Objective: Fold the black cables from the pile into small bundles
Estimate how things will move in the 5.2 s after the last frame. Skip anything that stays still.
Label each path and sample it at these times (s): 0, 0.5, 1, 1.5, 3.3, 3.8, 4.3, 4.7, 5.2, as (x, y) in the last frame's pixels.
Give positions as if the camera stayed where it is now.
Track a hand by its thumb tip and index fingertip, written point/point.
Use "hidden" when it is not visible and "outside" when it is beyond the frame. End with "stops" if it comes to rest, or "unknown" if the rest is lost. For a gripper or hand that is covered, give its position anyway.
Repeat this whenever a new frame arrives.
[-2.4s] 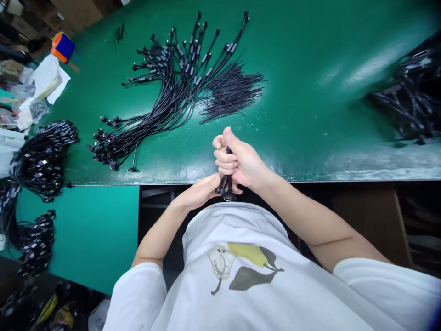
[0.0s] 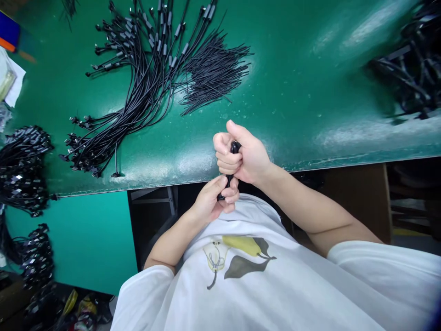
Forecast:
black cable: (229, 177) (234, 156) (195, 147) (197, 149) (195, 159) (209, 152) (210, 142) (202, 153) (207, 166)
left hand: (231, 174)/(235, 187) (227, 171)/(231, 175) (202, 153)/(205, 163) (199, 157)/(206, 150) unknown
right hand: (224, 111)/(228, 148) (229, 127)/(224, 156) (220, 101)/(224, 101) (210, 156)/(208, 157) (205, 160)/(210, 165) (211, 159)/(217, 164) (214, 163)/(210, 162) (212, 167)/(200, 153) (220, 171)/(213, 163)

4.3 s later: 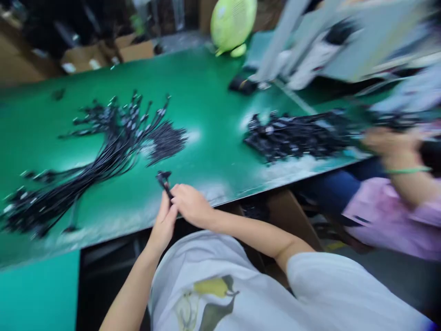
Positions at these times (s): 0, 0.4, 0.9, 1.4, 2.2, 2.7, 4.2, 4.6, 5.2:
black cable: (166, 186) (160, 194) (163, 203) (161, 205) (164, 204) (165, 199) (273, 134) hidden hidden
left hand: (178, 202)/(170, 184) (172, 203)/(169, 183) (151, 212)/(153, 194) (149, 214)/(151, 197) (154, 212)/(155, 196) (145, 204)/(144, 190) unknown
right hand: (170, 201)/(169, 202) (168, 205)/(159, 195) (175, 207)/(169, 202) (174, 209)/(164, 201) (177, 206)/(169, 200) (174, 209)/(167, 195) (270, 142)/(273, 136) (245, 154)/(244, 146) (162, 184)/(161, 185)

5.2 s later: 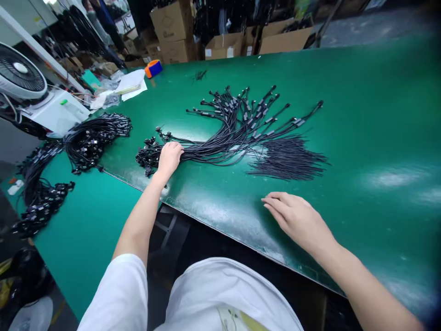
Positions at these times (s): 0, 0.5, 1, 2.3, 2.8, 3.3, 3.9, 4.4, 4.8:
black cable: hidden (191, 149) (190, 92) (168, 141) (214, 207) (248, 199) (228, 170) (230, 172) (229, 222)
left hand: (182, 151)/(184, 151) (175, 154)/(177, 153) (166, 132)/(171, 132) (140, 189)/(148, 189) (168, 195)/(173, 187) (202, 221)/(206, 227) (186, 189)/(193, 178) (183, 177)/(193, 174) (231, 209)/(235, 207)
right hand: (268, 205)/(262, 202) (206, 149)/(205, 150) (220, 68)/(211, 76) unknown

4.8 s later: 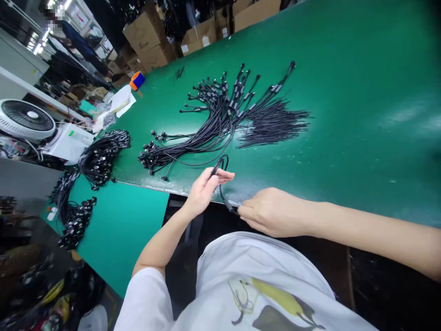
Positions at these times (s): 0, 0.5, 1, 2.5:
black cable: (222, 188) (231, 163) (231, 185) (274, 194)
left hand: (217, 175)/(223, 175) (223, 173)/(228, 182) (248, 200)/(241, 187) (278, 196)/(280, 210)
right hand: (244, 211)/(252, 216) (241, 167)/(243, 170) (233, 177)/(233, 176) (274, 154)/(266, 183)

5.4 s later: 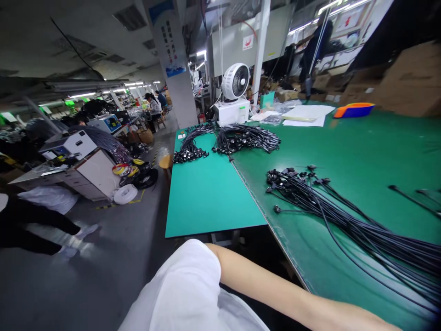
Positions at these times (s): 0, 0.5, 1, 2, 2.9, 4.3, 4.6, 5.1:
black cable: (358, 267) (358, 267) (358, 267) (358, 267) (358, 267) (349, 240) (366, 285) outside

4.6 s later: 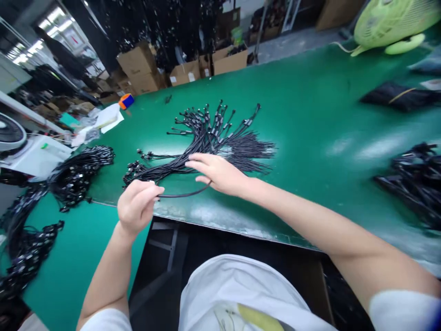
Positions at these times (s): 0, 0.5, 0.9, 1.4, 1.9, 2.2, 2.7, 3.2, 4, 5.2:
black cable: (196, 192) (191, 161) (215, 193) (191, 184) (193, 186) (211, 200) (215, 187) (215, 204) (229, 219) (227, 197)
left hand: (155, 191)/(161, 186) (125, 195)/(125, 201) (198, 208)/(208, 210) (163, 191)/(169, 192) (175, 189)/(182, 191) (208, 205)/(215, 205) (202, 199)/(207, 212) (232, 220)/(225, 214) (232, 212)/(237, 221) (230, 204)/(230, 213)
right hand: (202, 175)/(195, 164) (243, 141)/(251, 132) (224, 187)/(232, 186) (258, 182)/(250, 177) (242, 220)/(243, 223) (212, 200)/(213, 198) (228, 186)/(226, 199) (226, 193)/(214, 190) (224, 183)/(226, 186) (266, 173)/(264, 176)

